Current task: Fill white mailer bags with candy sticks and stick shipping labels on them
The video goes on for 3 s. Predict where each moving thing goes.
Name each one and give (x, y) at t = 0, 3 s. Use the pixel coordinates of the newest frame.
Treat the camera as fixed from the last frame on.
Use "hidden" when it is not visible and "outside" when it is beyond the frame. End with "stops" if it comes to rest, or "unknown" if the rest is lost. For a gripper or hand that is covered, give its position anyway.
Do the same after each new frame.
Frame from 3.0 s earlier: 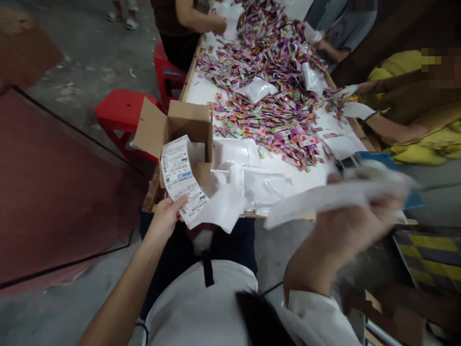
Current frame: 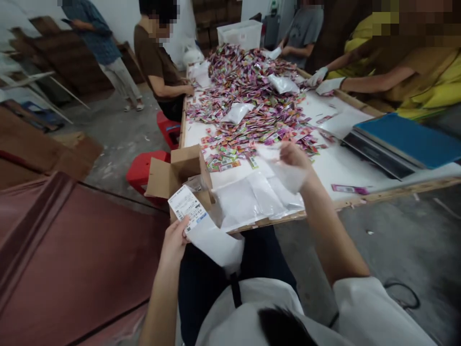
strip of shipping labels: (200, 226) (196, 211)
shipping label: (282, 167) (251, 199)

